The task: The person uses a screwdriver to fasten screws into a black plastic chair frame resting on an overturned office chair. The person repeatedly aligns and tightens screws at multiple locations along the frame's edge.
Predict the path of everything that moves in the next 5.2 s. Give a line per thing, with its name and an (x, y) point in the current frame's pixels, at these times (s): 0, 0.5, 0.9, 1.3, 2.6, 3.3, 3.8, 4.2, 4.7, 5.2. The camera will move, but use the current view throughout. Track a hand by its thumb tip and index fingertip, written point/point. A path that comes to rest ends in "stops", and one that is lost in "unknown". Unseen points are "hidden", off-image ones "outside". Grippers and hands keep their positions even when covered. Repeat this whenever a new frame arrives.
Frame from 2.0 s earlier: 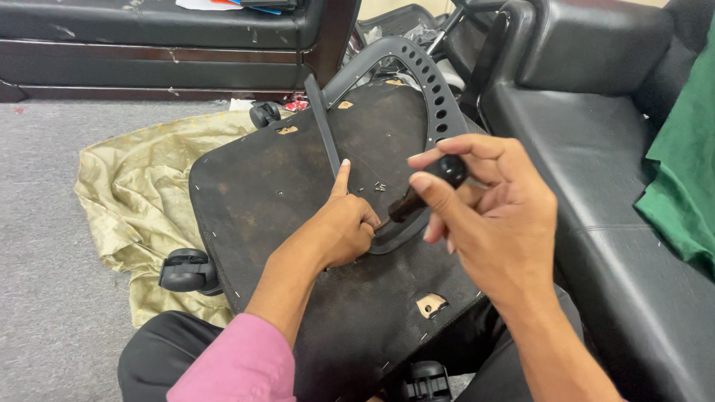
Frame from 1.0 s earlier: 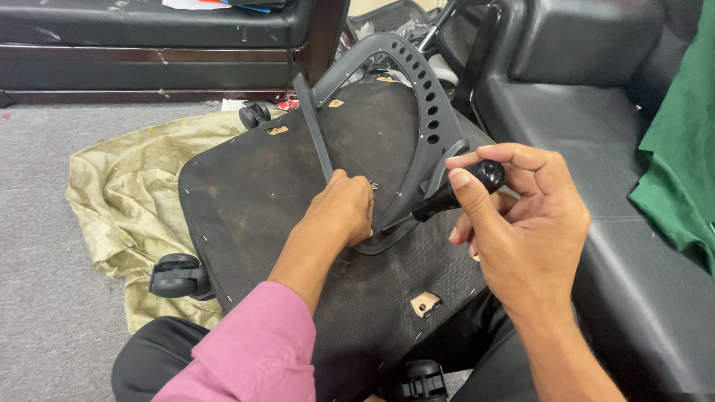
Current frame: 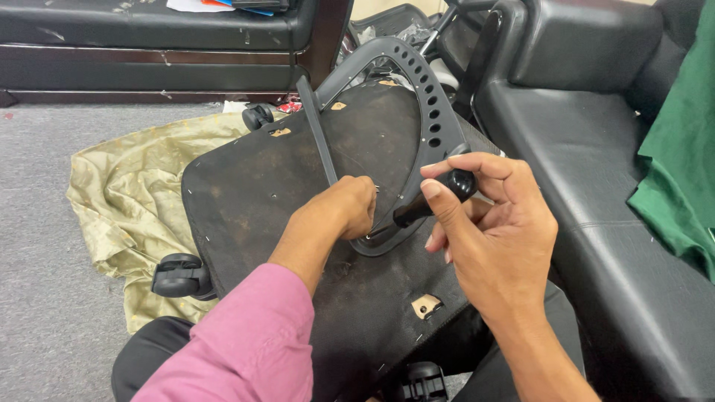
black-handled screwdriver: (418, 207) (414, 209) (424, 208) (434, 204) (498, 198) (493, 199) (490, 200) (482, 202) (469, 203) (474, 210)
black plastic chair frame with holes: (433, 153) (433, 152) (430, 153) (426, 149) (368, 131) stops
left hand: (358, 214)/(364, 213) (352, 225)/(362, 224) (349, 250)/(355, 228) (355, 272)/(362, 226) (414, 212)/(404, 206) (419, 217)/(400, 199) (419, 220)/(400, 202) (420, 220)/(399, 199) (420, 221)/(400, 202) (400, 202)/(402, 209)
right hand: (433, 186)/(458, 164) (424, 193)/(450, 168) (438, 190)/(465, 168) (452, 183)/(481, 164) (522, 175)/(558, 168) (519, 177)/(549, 171) (504, 179)/(512, 173) (503, 189)/(519, 170) (475, 191)/(517, 170) (482, 196)/(515, 177)

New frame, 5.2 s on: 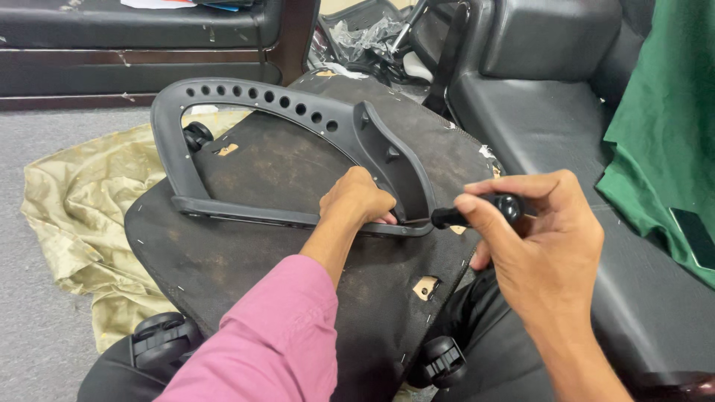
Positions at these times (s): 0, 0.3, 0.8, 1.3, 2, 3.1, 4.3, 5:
black-handled screwdriver: (456, 216) (458, 211) (456, 206) (454, 198) (458, 213) (456, 210) (469, 210) (471, 208)
left hand: (378, 205)/(381, 212) (380, 206)/(383, 214) (376, 206)/(375, 197) (377, 204)/(373, 193) (375, 204)/(375, 197) (378, 204)/(379, 201) (410, 212)/(408, 206) (410, 212)/(410, 202)
right hand: (463, 201)/(496, 180) (475, 204)/(476, 174) (478, 214)/(479, 174) (480, 200)/(489, 153) (473, 190)/(480, 179) (479, 188)/(490, 183) (496, 196)/(524, 183) (483, 186)/(521, 173)

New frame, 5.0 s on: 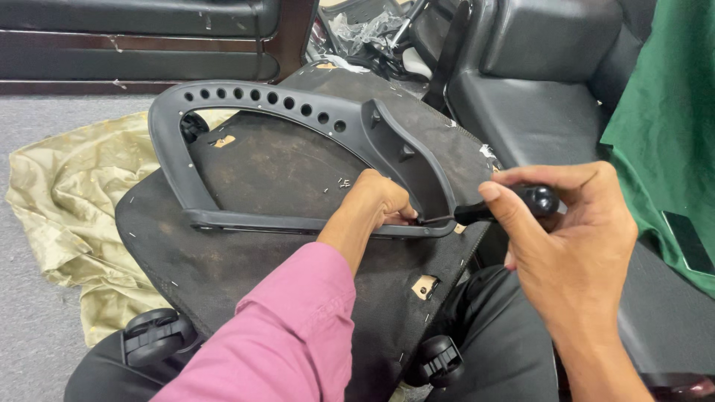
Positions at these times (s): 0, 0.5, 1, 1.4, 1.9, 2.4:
black-handled screwdriver: (479, 211) (466, 208) (484, 197) (483, 209) (484, 204) (493, 195)
right hand: (492, 189)/(532, 177) (481, 194)/(532, 185) (504, 185)/(517, 151) (496, 188)/(520, 147) (500, 189)/(515, 179) (530, 189)/(531, 146)

